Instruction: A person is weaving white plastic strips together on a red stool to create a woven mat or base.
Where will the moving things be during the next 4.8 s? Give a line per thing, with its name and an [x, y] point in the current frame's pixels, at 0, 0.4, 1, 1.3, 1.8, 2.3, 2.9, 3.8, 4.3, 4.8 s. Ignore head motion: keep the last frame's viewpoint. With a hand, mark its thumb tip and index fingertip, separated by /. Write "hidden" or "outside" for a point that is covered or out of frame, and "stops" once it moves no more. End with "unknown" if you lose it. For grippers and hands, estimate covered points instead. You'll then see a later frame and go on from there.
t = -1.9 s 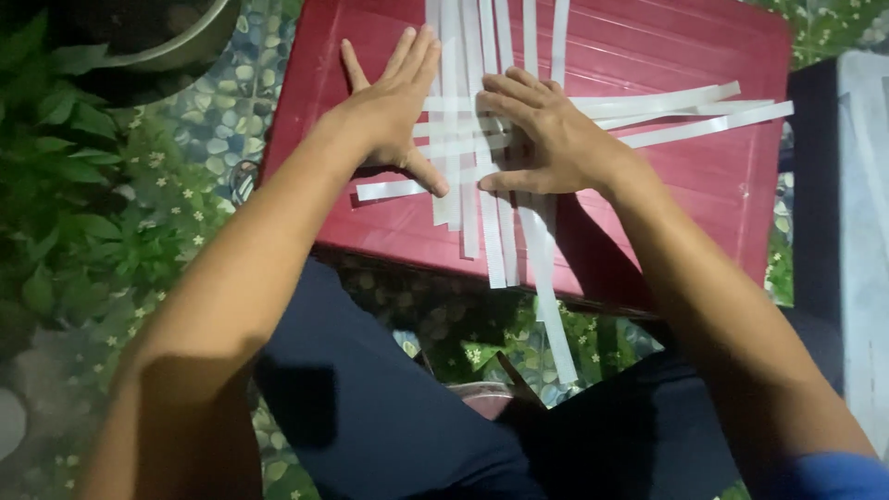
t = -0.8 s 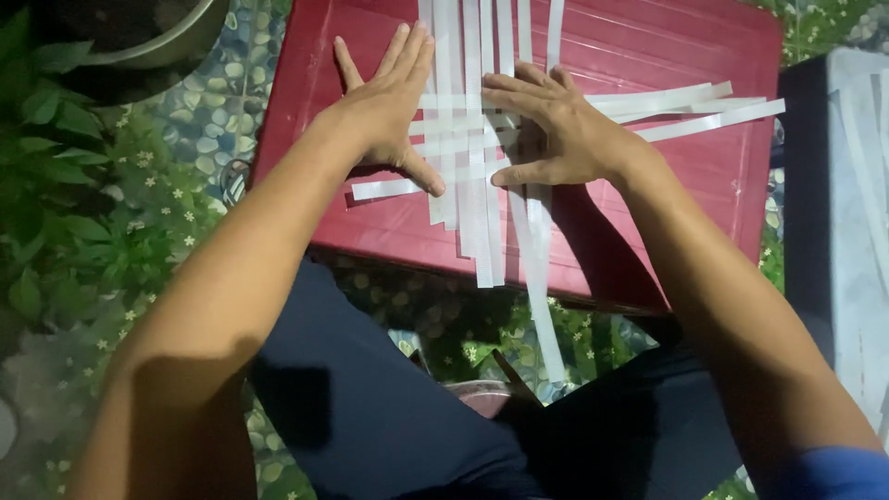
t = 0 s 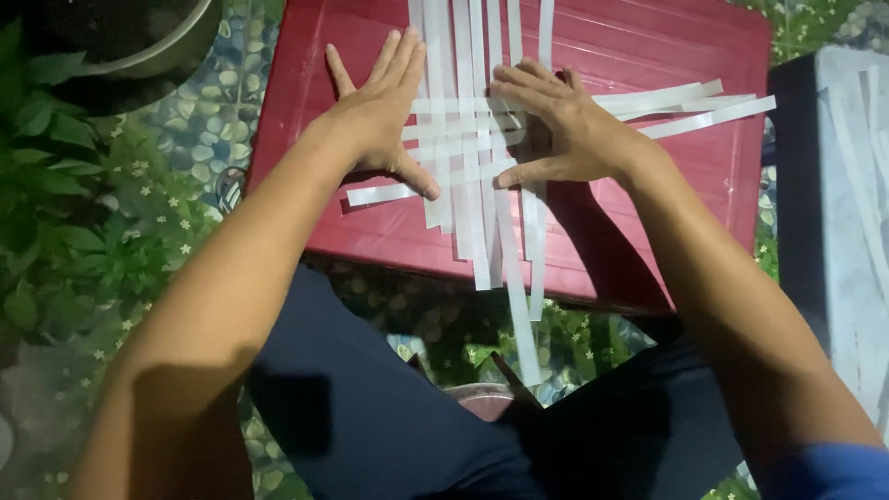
left hand: [441, 204]/[418, 42] [439, 203]/[418, 39] [442, 201]/[418, 40] [439, 201]/[416, 40] [417, 232]/[411, 68] [419, 231]/[420, 81] [411, 216]/[431, 93] [409, 218]/[429, 93] [411, 218]/[429, 93] [414, 199]/[430, 98]
right hand: [506, 187]/[489, 89] [521, 177]/[506, 92] [538, 176]/[527, 81] [548, 172]/[534, 93] [545, 167]/[531, 110] [516, 168]/[491, 132] [449, 191]/[439, 163] [512, 177]/[494, 151] [508, 176]/[504, 141] [503, 159]/[499, 150]

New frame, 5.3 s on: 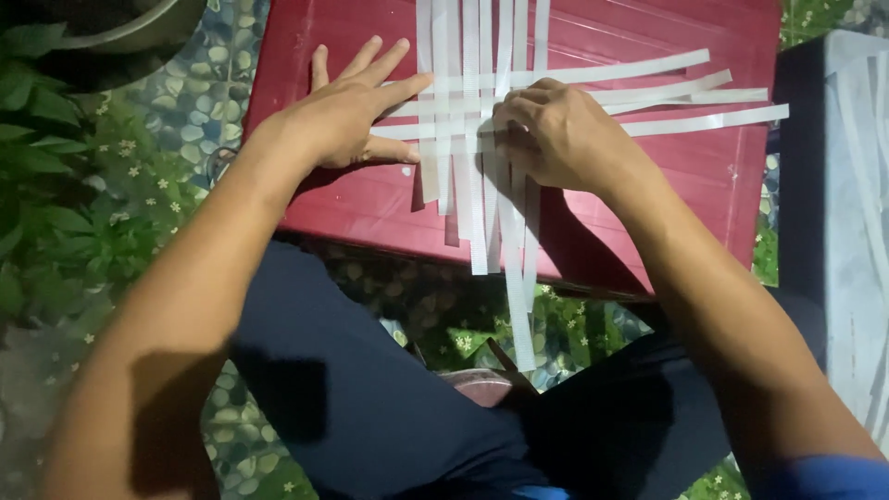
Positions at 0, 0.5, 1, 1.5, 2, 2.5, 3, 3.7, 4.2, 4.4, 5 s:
right hand: [501, 137]/[498, 119] [504, 141]/[502, 108] [501, 141]/[499, 119] [498, 130]/[489, 120] [497, 128]/[489, 123] [492, 126]/[493, 124] [499, 125]/[488, 115] [491, 133]/[478, 100] [494, 126]/[483, 113] [502, 134]/[483, 111] [506, 149]/[494, 82]

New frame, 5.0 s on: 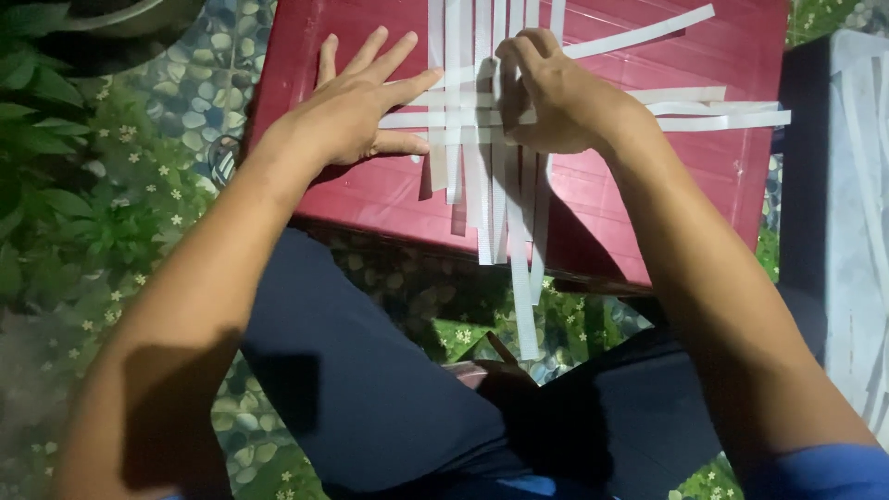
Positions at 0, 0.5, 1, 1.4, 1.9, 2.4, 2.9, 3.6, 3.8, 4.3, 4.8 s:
left hand: [421, 151]/[439, 73] [423, 152]/[439, 72] [423, 152]/[436, 75] [423, 149]/[435, 76] [421, 147]/[435, 76] [428, 154]/[411, 69] [424, 155]/[416, 95] [427, 156]/[415, 102] [427, 156]/[429, 90] [424, 156]/[431, 68] [441, 124]/[433, 61]
right hand: [516, 140]/[505, 72] [512, 143]/[495, 68] [509, 143]/[496, 86] [506, 141]/[509, 129] [509, 143]/[491, 93] [512, 142]/[488, 87] [512, 142]/[488, 87] [515, 142]/[492, 83] [514, 141]/[491, 82] [530, 149]/[517, 73] [572, 173]/[568, 69]

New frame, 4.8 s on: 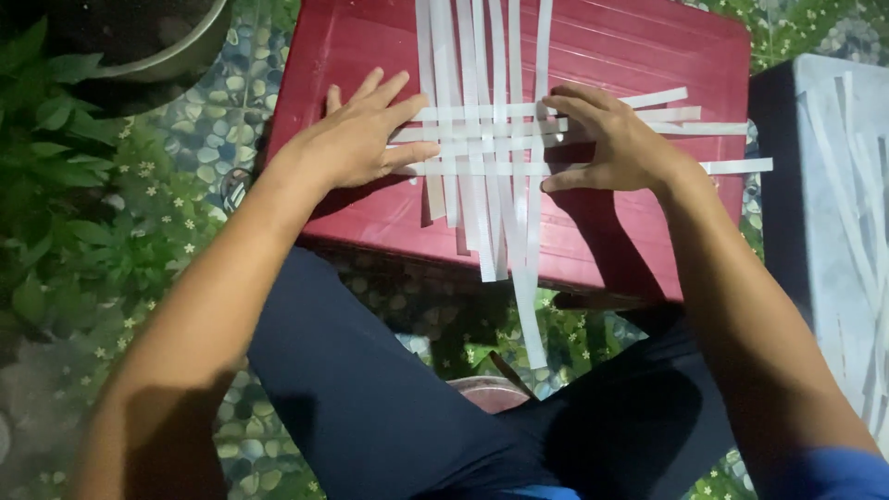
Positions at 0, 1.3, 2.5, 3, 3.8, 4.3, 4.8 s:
left hand: [432, 152]/[424, 98] [481, 191]/[486, 104] [479, 213]/[486, 102] [482, 207]/[487, 97] stops
right hand: [554, 193]/[545, 101] [532, 181]/[521, 123] [502, 130]/[494, 117] [520, 185]/[513, 100] [546, 173]/[539, 76] [532, 187]/[519, 98] [531, 183]/[513, 96]

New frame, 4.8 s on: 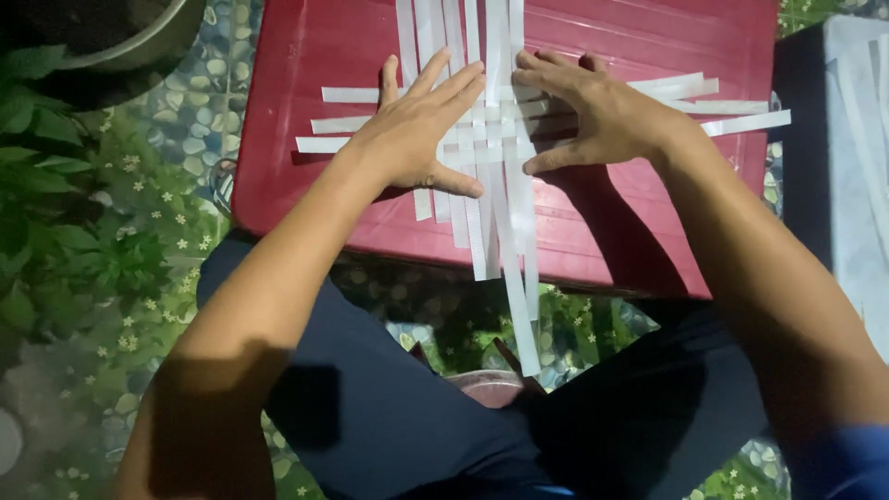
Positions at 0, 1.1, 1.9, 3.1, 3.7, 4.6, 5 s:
woven white plastic strips: [475, 128] [496, 128] [496, 128] [469, 129] [475, 126] stops
left hand: [483, 197]/[482, 76] [506, 140]/[502, 23] [200, 246]/[142, 202] [411, 92]/[383, 39] [410, 93]/[393, 48] [411, 94]/[403, 39] [419, 96]/[413, 39]
right hand: [533, 173]/[512, 74] [614, 165]/[629, 46] [771, 208]/[816, 154] [410, 192]/[396, 70] [415, 199]/[396, 48] [419, 198]/[408, 57] [447, 178]/[434, 65]

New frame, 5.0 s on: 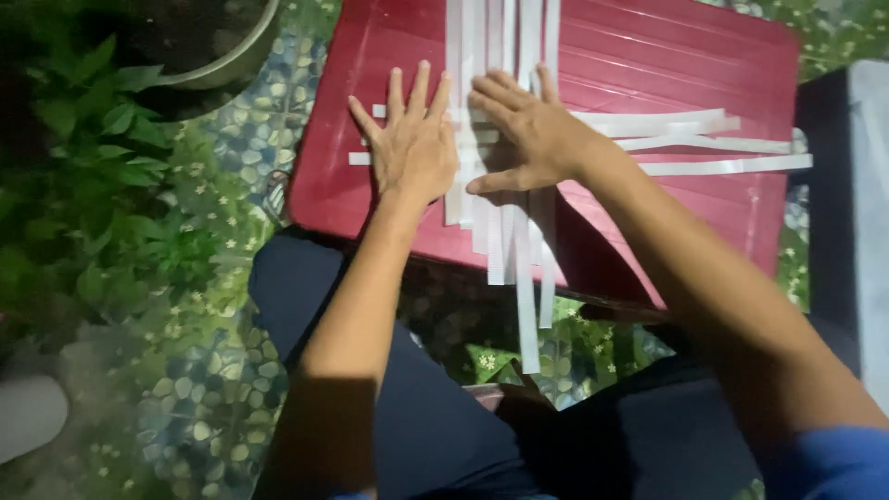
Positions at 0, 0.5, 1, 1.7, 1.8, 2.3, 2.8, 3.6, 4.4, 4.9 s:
right hand: [470, 193]/[466, 93] [470, 193]/[460, 101] [488, 193]/[479, 101] [500, 193]/[497, 93] [497, 195]/[494, 99] [508, 197]/[499, 98] [523, 189]/[514, 96] [532, 197]/[523, 95] [576, 188]/[555, 97] [537, 193]/[536, 102]

